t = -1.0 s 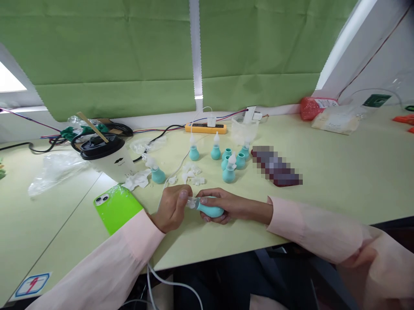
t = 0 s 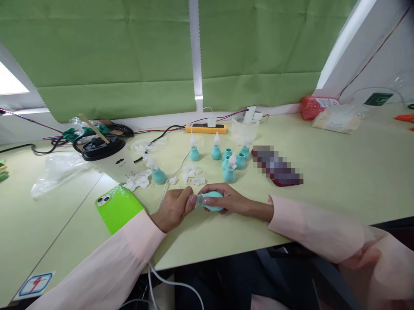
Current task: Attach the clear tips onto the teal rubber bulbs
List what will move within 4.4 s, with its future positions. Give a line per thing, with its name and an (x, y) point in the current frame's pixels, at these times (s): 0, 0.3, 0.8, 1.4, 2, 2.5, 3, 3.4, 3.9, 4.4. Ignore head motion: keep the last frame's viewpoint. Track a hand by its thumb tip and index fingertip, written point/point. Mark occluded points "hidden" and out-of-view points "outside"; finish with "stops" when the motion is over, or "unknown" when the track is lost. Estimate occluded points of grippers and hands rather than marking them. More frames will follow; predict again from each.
teal rubber bulb: (213, 201) (214, 205) (220, 184) (222, 185) (224, 190) (223, 191) (218, 195) (221, 195) (221, 195) (218, 196)
clear plastic connector: (199, 200) (200, 201) (210, 176) (209, 183) (206, 186) (207, 186) (205, 186) (206, 189) stops
translucent nozzle tip: hidden hidden (192, 202) (197, 184) (194, 182) (195, 182) (195, 182) (197, 184) (194, 186) (192, 184)
left hand: (195, 197)/(191, 207) (198, 199)/(193, 207) (200, 204)/(196, 199) (196, 187)/(198, 180) (193, 183)/(193, 178) (194, 183)/(192, 183) (193, 181)/(188, 184) (197, 186)/(203, 184) (195, 186)/(204, 187) (201, 189)/(203, 189)
right hand: (202, 199)/(200, 201) (201, 194)/(203, 210) (215, 171)/(214, 184) (212, 188)/(209, 183) (213, 195)/(212, 187) (211, 196)/(212, 187) (209, 196)/(212, 185) (210, 198)/(212, 190) (207, 198)/(213, 196) (205, 202)/(206, 189)

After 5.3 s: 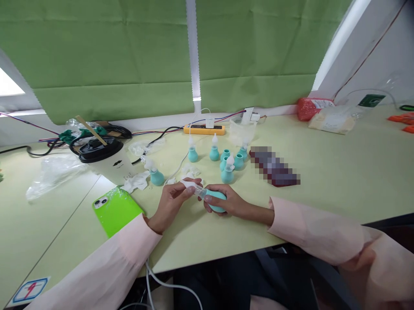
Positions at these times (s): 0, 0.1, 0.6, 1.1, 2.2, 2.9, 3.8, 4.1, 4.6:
teal rubber bulb: (217, 201) (217, 201) (217, 203) (215, 202) (212, 197) (200, 207) (211, 166) (214, 167) (214, 168)
clear plastic connector: (202, 193) (201, 192) (201, 192) (201, 189) (200, 188) (204, 196) (212, 156) stops
translucent nozzle tip: (191, 185) (192, 185) (191, 185) (192, 181) (191, 180) (208, 190) (212, 148) (213, 151) (213, 151)
left hand: (195, 188)/(200, 191) (193, 186)/(199, 188) (194, 187)/(202, 194) (199, 192)/(206, 183) (195, 189)/(202, 181) (206, 200)/(213, 185) (188, 186)/(194, 173) (188, 190)/(195, 178) (187, 188)/(191, 183)
right hand: (203, 197)/(203, 201) (203, 196)/(204, 201) (206, 193)/(203, 202) (207, 193)/(202, 197) (205, 198)/(203, 197) (210, 192)/(207, 188) (213, 145)/(213, 149) (214, 147)/(214, 151) (211, 147)/(211, 140)

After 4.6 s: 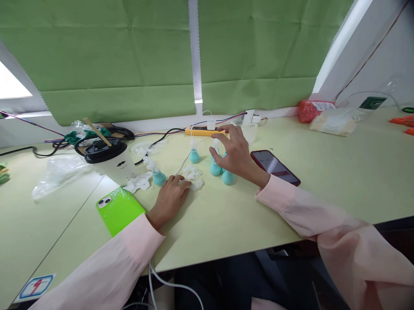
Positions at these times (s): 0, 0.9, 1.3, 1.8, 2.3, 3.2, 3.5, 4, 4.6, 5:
left hand: (188, 189)/(192, 184) (191, 189)/(191, 179) (189, 188)/(190, 187) (190, 187)/(191, 188) (203, 193)/(204, 194) (199, 198)/(206, 194) (198, 200)/(206, 197) (200, 199)/(207, 195) (203, 200)/(205, 196) (203, 205)/(209, 196)
right hand: (212, 149)/(212, 141) (204, 196)/(203, 190) (206, 198)/(201, 191) (207, 203)/(202, 196) (209, 201)/(205, 194) (208, 194)/(207, 200) (208, 195)/(208, 203) (208, 195)/(207, 203) stops

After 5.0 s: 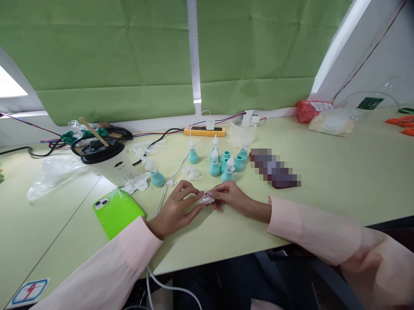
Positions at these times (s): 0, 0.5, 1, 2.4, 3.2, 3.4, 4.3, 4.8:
teal rubber bulb: (239, 164) (239, 164) (239, 164) (243, 162) (209, 205) (208, 202) (213, 206) (210, 206)
clear plastic connector: (206, 199) (206, 201) (205, 198) (197, 193) (194, 187) (195, 191) (199, 203) (195, 205)
left hand: (202, 206)/(208, 197) (203, 207)/(208, 200) (203, 205)/(205, 195) (198, 199)/(201, 188) (191, 193)/(193, 182) (191, 194)/(194, 187) (196, 194)/(188, 209) (191, 194)/(184, 211)
right hand: (208, 194)/(207, 201) (206, 196)/(204, 200) (208, 192)/(206, 199) (242, 160)/(250, 159) (210, 215)/(206, 202) (208, 209)/(205, 200) (207, 211)/(204, 199) (201, 218)/(199, 197)

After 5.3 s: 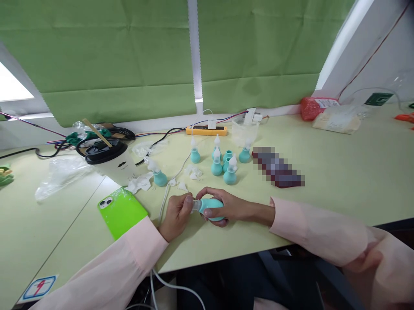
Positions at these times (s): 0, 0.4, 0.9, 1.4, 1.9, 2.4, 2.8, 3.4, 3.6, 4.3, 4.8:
teal rubber bulb: (212, 209) (217, 214) (218, 217) (211, 203) (214, 205) (219, 197) (223, 196) (224, 199) (226, 199) (227, 200) (228, 197)
clear plastic connector: (196, 206) (201, 212) (199, 219) (193, 201) (199, 205) (204, 193) (206, 193) (207, 196) (208, 199) (209, 202) (211, 199)
translucent nozzle tip: (182, 186) (182, 186) (182, 186) (182, 186) (182, 186) (187, 186) (191, 186) (198, 193) (199, 198) (200, 202) (201, 199)
left hand: (192, 195)/(188, 213) (197, 203)/(191, 219) (199, 220)/(191, 227) (190, 191)/(186, 209) (196, 197)/(189, 212) (178, 191)/(191, 185) (192, 189)/(192, 183) (195, 196)/(197, 189) (196, 201)/(198, 195) (199, 207)/(204, 204) (198, 203)/(202, 196)
right hand: (203, 215)/(198, 203) (207, 212)/(200, 209) (203, 199)/(201, 215) (204, 216)/(202, 196) (203, 220)/(202, 206) (210, 202)/(208, 194) (213, 200)/(209, 192) (215, 203)/(210, 193) (216, 205)/(211, 196) (217, 210)/(212, 202) (217, 206)/(212, 198)

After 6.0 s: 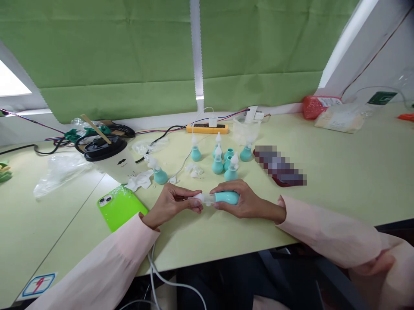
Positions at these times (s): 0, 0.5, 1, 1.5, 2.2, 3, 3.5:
teal rubber bulb: (226, 197) (226, 202) (225, 201) (238, 197) (248, 160) (245, 164) (245, 164)
clear plastic connector: (209, 199) (209, 204) (208, 204) (228, 194) (251, 151) (247, 154) (247, 154)
translucent nozzle tip: (200, 199) (201, 203) (199, 203) (222, 192) (254, 145) (249, 148) (249, 148)
left hand: (200, 204)/(204, 194) (200, 209)/(206, 203) (200, 207)/(206, 201) (185, 183)/(193, 177) (199, 196)/(205, 180) (192, 190)/(200, 182) (188, 188)/(195, 176)
right hand: (214, 206)/(211, 197) (214, 212)/(209, 203) (213, 210)/(209, 202) (232, 204)/(224, 196) (249, 157)/(249, 153) (260, 134)/(262, 131) (226, 194)/(222, 196)

